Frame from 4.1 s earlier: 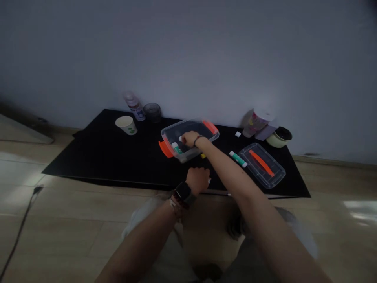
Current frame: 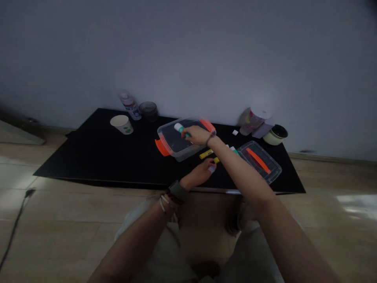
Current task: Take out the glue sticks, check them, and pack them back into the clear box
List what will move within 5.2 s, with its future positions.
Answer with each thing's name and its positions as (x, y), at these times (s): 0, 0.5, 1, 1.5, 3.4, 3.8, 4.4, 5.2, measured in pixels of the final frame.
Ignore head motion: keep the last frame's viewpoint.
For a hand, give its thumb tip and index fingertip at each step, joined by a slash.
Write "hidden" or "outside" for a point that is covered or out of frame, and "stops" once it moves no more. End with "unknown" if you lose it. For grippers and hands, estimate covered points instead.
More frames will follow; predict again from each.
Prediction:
green and white glue stick: (183, 132) (219, 168) (227, 194) (218, 221) (214, 158) stops
white glue stick cap: (178, 127) (223, 156) (236, 179) (308, 153) (222, 152) stops
left hand: (216, 166)/(218, 162) (227, 165)/(224, 166) (238, 183)/(233, 192) (233, 198)/(232, 218) unknown
right hand: (189, 138)/(184, 133) (223, 159)/(221, 155) (230, 172)/(238, 175) (280, 142)/(272, 149) unknown

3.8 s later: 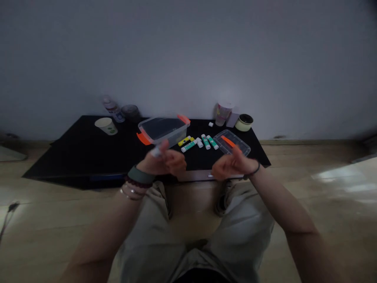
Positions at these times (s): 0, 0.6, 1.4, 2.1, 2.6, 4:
green and white glue stick: (206, 141) (206, 141) (206, 141) (204, 140) (189, 145) (193, 148)
left hand: (172, 139)/(178, 155) (174, 134)/(178, 149) (192, 144)/(185, 149) (191, 151)/(189, 153) (192, 139)/(192, 142) (198, 147)/(196, 151)
right hand: (233, 144)/(228, 174) (216, 137)/(216, 153) (206, 136)/(210, 142) (204, 144)/(208, 145) (192, 147)/(193, 149) (200, 136)/(203, 140)

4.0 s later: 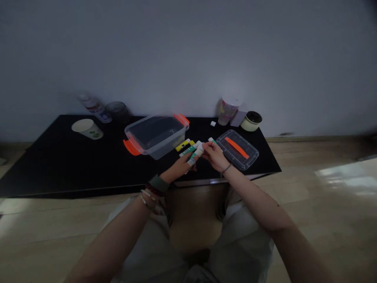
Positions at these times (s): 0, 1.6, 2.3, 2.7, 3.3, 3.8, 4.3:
green and white glue stick: (194, 156) (196, 160) (199, 161) (196, 166) (198, 164) (201, 164) (160, 119)
white glue stick cap: (202, 146) (200, 151) (204, 154) (203, 159) (205, 157) (207, 159) (160, 109)
left hand: (200, 157)/(198, 159) (200, 163)/(198, 154) (203, 164)/(200, 158) (204, 162)/(204, 167) (206, 161)/(205, 166) (209, 165)/(208, 165) (166, 123)/(160, 117)
right hand: (202, 144)/(205, 146) (200, 146)/(200, 153) (201, 150)/(205, 156) (201, 153)/(205, 158) (203, 153)/(206, 156) (204, 149)/(209, 157) (202, 151)/(204, 154)

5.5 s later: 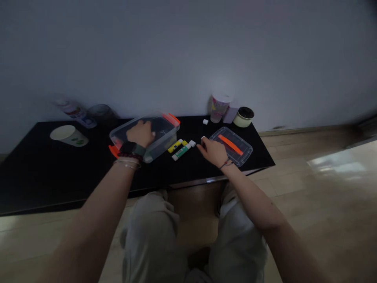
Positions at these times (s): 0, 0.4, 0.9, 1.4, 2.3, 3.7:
green and white glue stick: (208, 144) (208, 144) (205, 142) (179, 161) (189, 156) (181, 149)
left hand: (155, 133)/(151, 128) (184, 148)/(187, 145) (179, 159)/(182, 153) (186, 150)/(189, 152) (193, 151)/(191, 155) (188, 151)/(190, 153)
right hand: (198, 146)/(202, 146) (210, 145)/(210, 144) (208, 146)/(210, 144) (184, 163)/(185, 160) (195, 142)/(196, 139) (190, 144)/(191, 143)

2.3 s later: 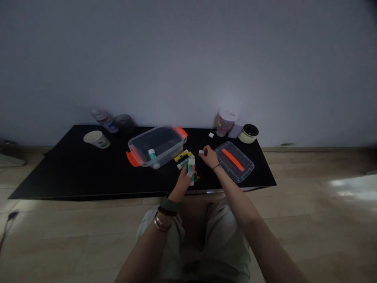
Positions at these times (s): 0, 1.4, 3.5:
white glue stick cap: (201, 153) (198, 157) (196, 161)
right hand: (199, 154)/(201, 151) (194, 158)/(194, 157) (193, 156)/(197, 161)

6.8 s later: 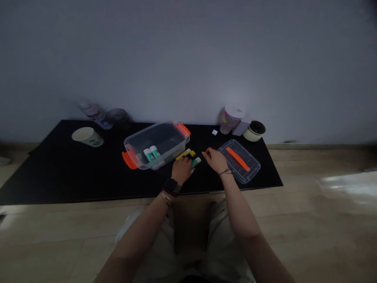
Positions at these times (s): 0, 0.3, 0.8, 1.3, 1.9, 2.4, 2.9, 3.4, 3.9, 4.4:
white glue stick cap: (214, 132) (214, 132) (213, 135) (206, 142) (208, 154) (203, 158) (198, 161) (200, 158) (202, 162) (201, 161)
left hand: (193, 169)/(191, 164) (196, 165)/(192, 161) (198, 162)/(199, 163) (197, 156)/(197, 156) (202, 164)/(202, 163) (201, 165)/(201, 163) (195, 168)/(195, 162) (197, 167)/(197, 159) (200, 169)/(201, 163) (199, 166)/(201, 167)
right hand: (202, 153)/(205, 155) (210, 147)/(212, 145) (212, 138)/(212, 132) (206, 140)/(204, 139) (207, 149)/(208, 153) (202, 151)/(204, 159) (198, 154)/(195, 161) (199, 152)/(199, 160) (201, 155)/(200, 160) (197, 156)/(200, 161)

